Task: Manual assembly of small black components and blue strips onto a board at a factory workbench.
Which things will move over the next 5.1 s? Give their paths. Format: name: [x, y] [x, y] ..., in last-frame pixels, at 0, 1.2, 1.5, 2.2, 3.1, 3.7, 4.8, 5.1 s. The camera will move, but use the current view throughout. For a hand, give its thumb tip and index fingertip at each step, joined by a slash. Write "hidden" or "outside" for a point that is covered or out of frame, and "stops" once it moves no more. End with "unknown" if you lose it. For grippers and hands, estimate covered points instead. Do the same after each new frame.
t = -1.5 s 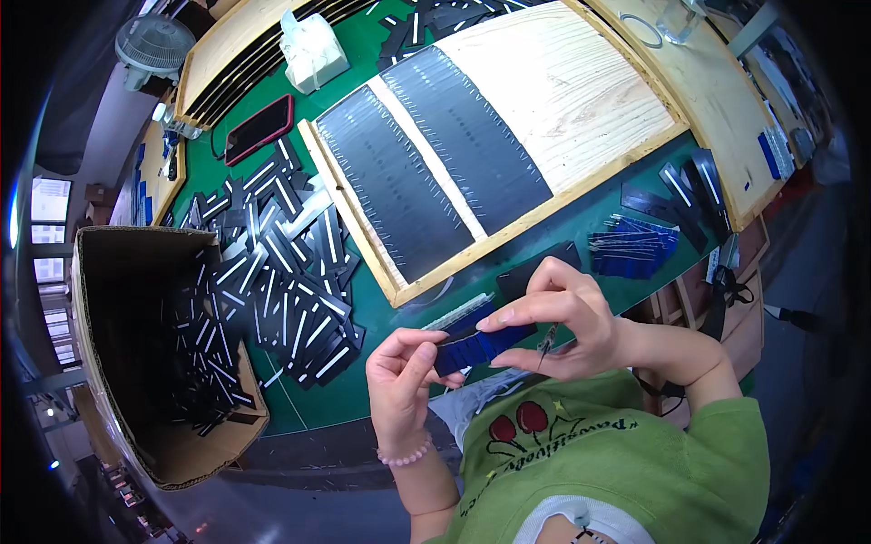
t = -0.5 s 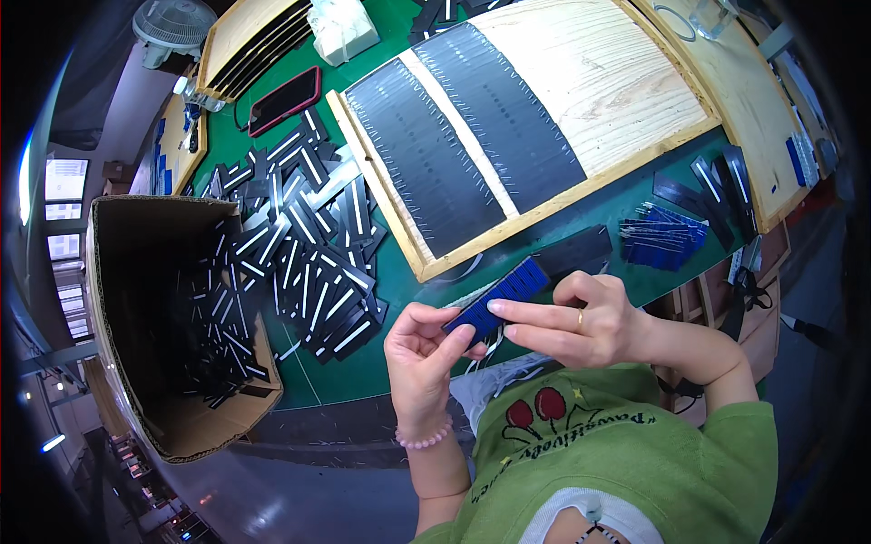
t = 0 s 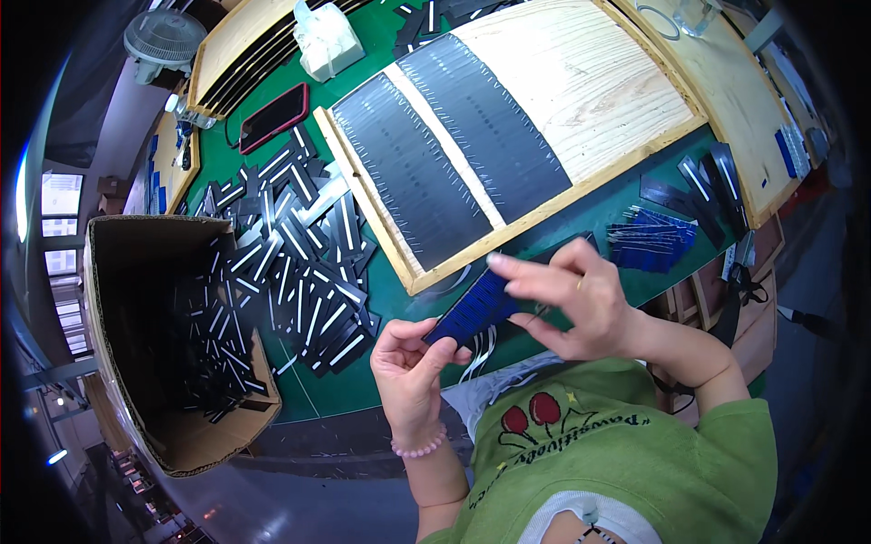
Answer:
blue strip on black backing: [476, 307] [538, 276] hidden hidden hidden hidden hidden hidden
black backing strip: hidden hidden [378, 352] [480, 338] [474, 324] [484, 332] stops
blue solar cell strip: hidden hidden hidden hidden [477, 349] [491, 349] stops
left hand: [449, 343]/[427, 324] [367, 359]/[353, 353] [376, 372]/[353, 358] [434, 331]/[450, 335] [405, 337]/[433, 328] [451, 347]/[452, 333] [447, 348]/[453, 337] [454, 352]/[453, 339]
right hand: [526, 313]/[518, 286] [567, 284]/[555, 254] [572, 288]/[550, 236] [521, 370]/[507, 364] [513, 351]/[527, 335] [514, 359]/[530, 324] [517, 360]/[519, 327] [516, 359]/[523, 323]

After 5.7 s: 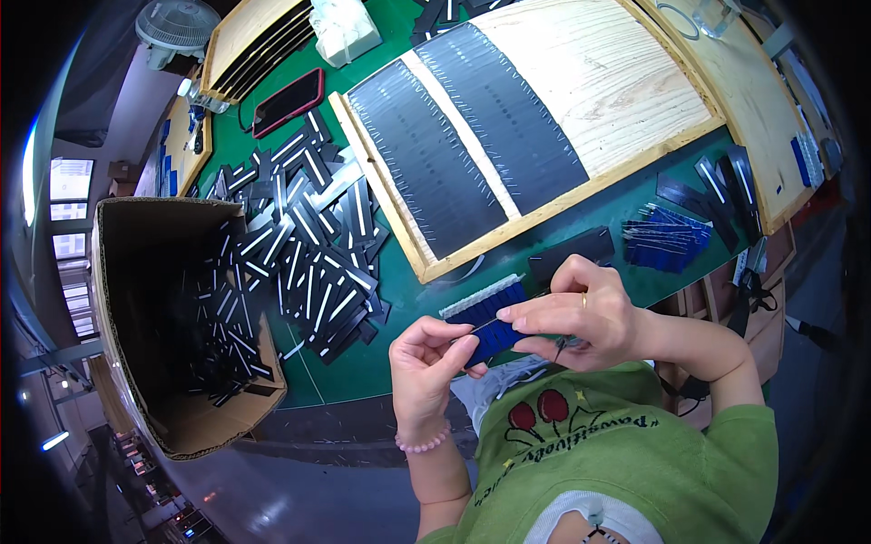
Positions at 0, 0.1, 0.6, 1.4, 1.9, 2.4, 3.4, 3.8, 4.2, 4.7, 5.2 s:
small metal thread snips: [561, 345] [559, 348] [566, 324] [576, 283] [566, 306] [590, 278] hidden hidden hidden hidden [531, 313]
black backing strip: [490, 324] [490, 321] [495, 303] [500, 296] [498, 304] [510, 298] [611, 305] [553, 267] hidden hidden hidden
blue solar cell strip: [495, 337] [495, 336] [500, 312] [505, 309] [509, 309] [511, 306] [616, 312] hidden hidden hidden hidden
black backing strip: hidden hidden hidden hidden hidden hidden hidden hidden [486, 327] [487, 325] [431, 302]
left hand: [469, 337]/[462, 330] [470, 336]/[463, 328] [469, 331]/[455, 325] [477, 338]/[458, 321] [503, 313]/[499, 304] [502, 325]/[487, 296] [367, 308]/[351, 291] [323, 314]/[303, 307] [461, 322]/[491, 313] [456, 320]/[466, 300] [377, 321]/[379, 296]
right hand: [520, 345]/[524, 321] [521, 339]/[522, 325] [539, 341]/[526, 345] [534, 308]/[548, 246] [537, 319]/[534, 263] [540, 290]/[554, 251] [598, 376]/[616, 279] [574, 283]/[567, 247] [519, 326]/[508, 317] [526, 344]/[514, 334] [528, 319]/[510, 298]

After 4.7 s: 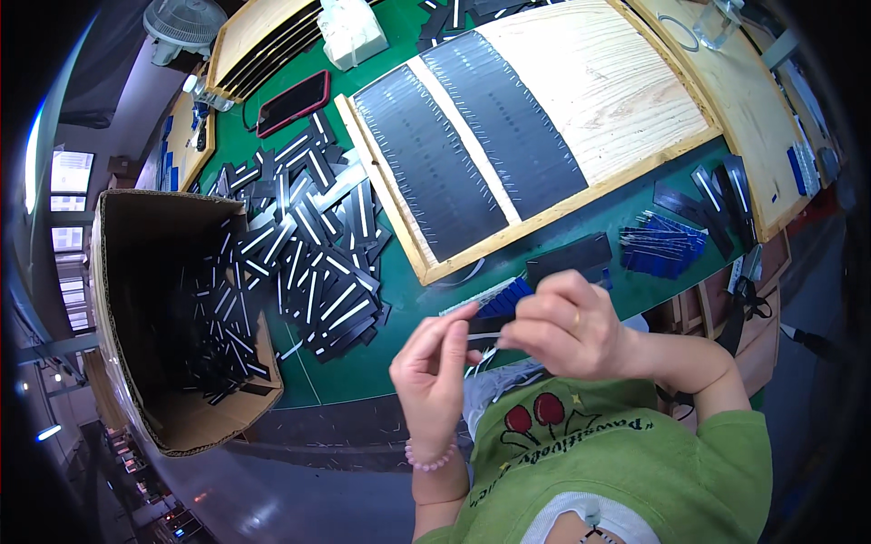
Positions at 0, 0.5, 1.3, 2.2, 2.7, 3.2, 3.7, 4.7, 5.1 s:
small metal thread snips: hidden [530, 316] [572, 317] [574, 331] [575, 325] [566, 335] [563, 335] [545, 306] [544, 304]
black backing strip: [487, 326] [432, 304] [492, 307] [501, 317] [502, 307] [498, 318] [492, 317] [483, 288] [484, 290]
blue solar cell strip: hidden hidden [500, 328] [509, 334] [510, 325] [506, 333] [501, 333] [492, 296] [493, 297]
left hand: [457, 322]/[466, 302] [378, 321]/[380, 296] [416, 320]/[456, 314] [454, 332]/[459, 317] [463, 336]/[458, 320] [457, 340]/[452, 325] [459, 338]/[454, 324] [468, 320]/[442, 316] [469, 312]/[453, 293]
right hand: [525, 346]/[514, 336] [526, 322]/[509, 300] [532, 330]/[544, 296] [526, 347]/[534, 304] [531, 339]/[538, 294] [523, 345]/[520, 304] [520, 342]/[516, 304] [505, 321]/[514, 241] [504, 321]/[514, 244]

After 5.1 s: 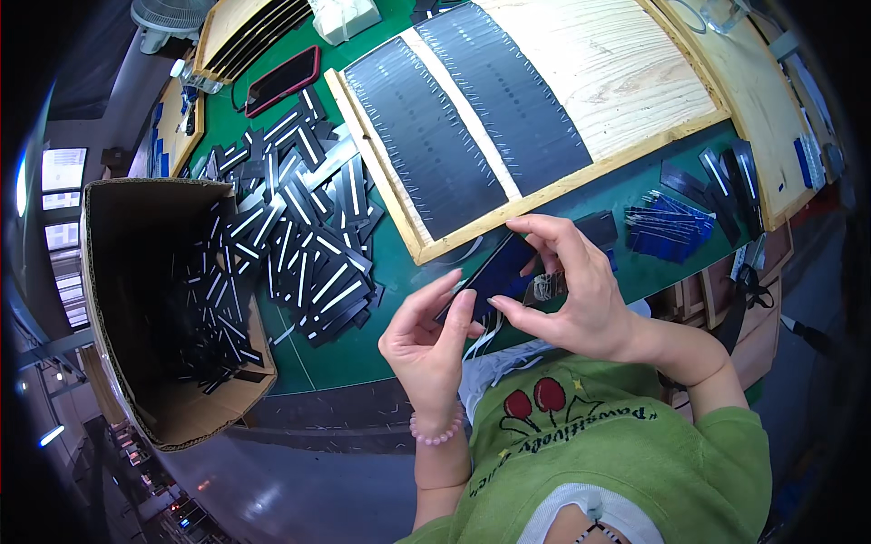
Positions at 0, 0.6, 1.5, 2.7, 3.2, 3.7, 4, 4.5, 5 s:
small metal thread snips: [547, 286] [548, 290] [556, 292] hidden hidden [637, 302] [611, 324] [621, 274] [661, 269]
black backing strip: [483, 271] [483, 275] [481, 283] [479, 258] [491, 299] [528, 340] [525, 331] [533, 290] [571, 281]
blue solar cell strip: [493, 277] [493, 281] [491, 289] [490, 268] [499, 310] [538, 349] [537, 339] [540, 300] [571, 284]
left hand: [466, 294]/[450, 274] [471, 295]/[459, 278] [475, 298]/[457, 300] [461, 289]/[455, 261] [474, 322]/[469, 279] [508, 376]/[503, 338] [504, 361]/[499, 332] [515, 323]/[507, 293] [516, 289]/[488, 271]
right hand: [504, 303]/[515, 221] [506, 307]/[518, 230] [515, 306]/[515, 241] [523, 293]/[540, 236] [529, 342]/[514, 303] [574, 329]/[583, 277] [559, 343]/[568, 268] [565, 288]/[574, 229] [594, 303]/[608, 272]

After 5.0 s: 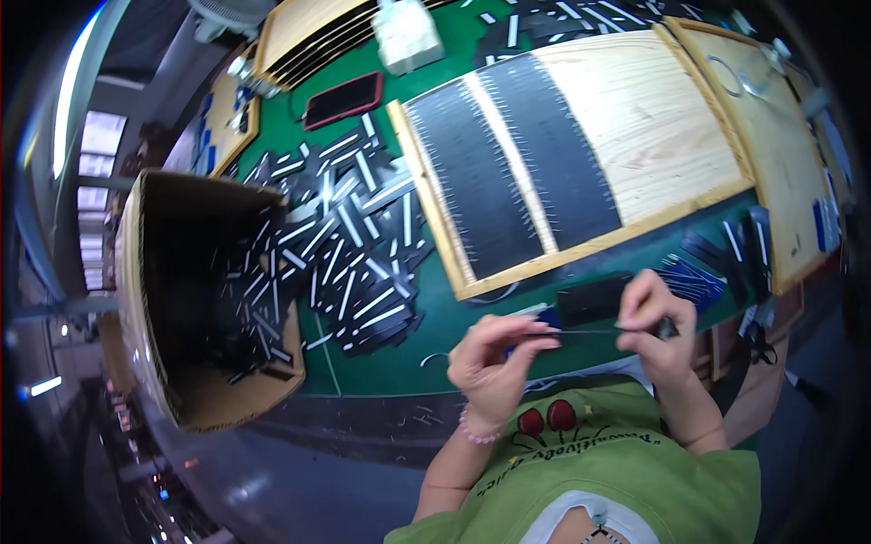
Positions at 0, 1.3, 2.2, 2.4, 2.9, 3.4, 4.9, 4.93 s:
small metal thread snips: [664, 328] hidden [667, 175] [661, 118] [654, 128] [632, 133] [568, 54] [570, 53]
stack of black assembled panels: [595, 298] [579, 303] [637, 168] [629, 106] [622, 117] [607, 119] [558, 66] [558, 65]
left hand: [541, 332]/[520, 314] [598, 390]/[609, 363] [642, 191]/[611, 132] [521, 167]/[478, 105] [417, 219]/[396, 199] [555, 186]/[504, 118] [544, 75]/[528, 38] [543, 74]/[528, 39]
right hand: [605, 351]/[619, 327] [611, 301]/[587, 270] [661, 194]/[644, 161] [648, 129]/[640, 107] [641, 135]/[634, 112] [629, 135]/[615, 111] [571, 73]/[560, 58] [571, 71]/[560, 55]

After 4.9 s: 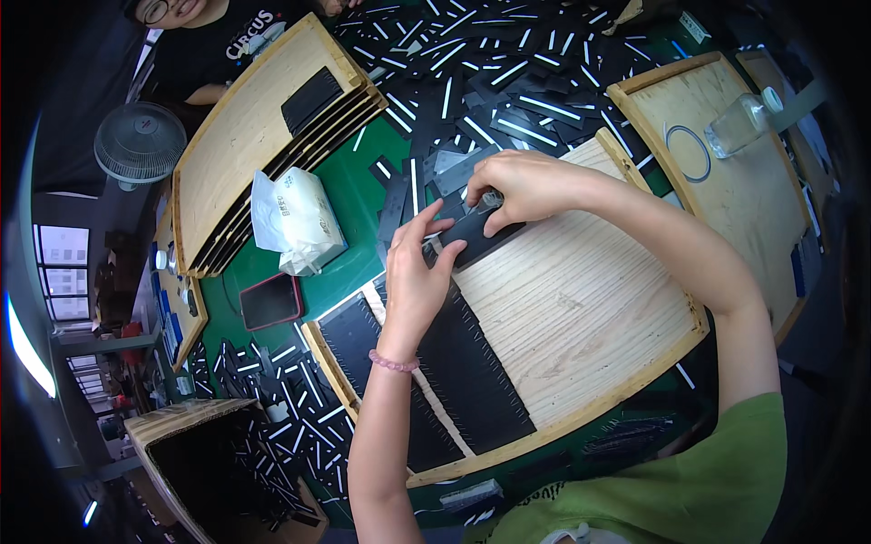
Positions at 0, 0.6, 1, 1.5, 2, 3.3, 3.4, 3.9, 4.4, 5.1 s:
small metal thread snips: [490, 200] [522, 227] [523, 225] [528, 231] [533, 238] [563, 242] [564, 243] [569, 252] [573, 263] [579, 270]
stack of black assembled panels: [475, 234] [478, 238] [481, 234] [480, 237] [487, 240] [487, 247] stops
left hand: [461, 247]/[435, 202] [459, 256]/[440, 219] [460, 257]/[440, 216] [469, 261]/[450, 224] [470, 265]/[445, 220] [481, 291]/[470, 246] [482, 292]/[471, 249] [484, 299]/[482, 259] [486, 307]/[489, 270] [493, 323]/[502, 285]
right hand: [493, 232]/[478, 204] [515, 229]/[489, 202] [510, 232]/[483, 193] [512, 237]/[486, 201] [511, 243]/[490, 196] [526, 271]/[507, 224] [526, 272]/[507, 228] [532, 279]/[513, 244] [538, 289]/[517, 259] [543, 297]/[520, 279]

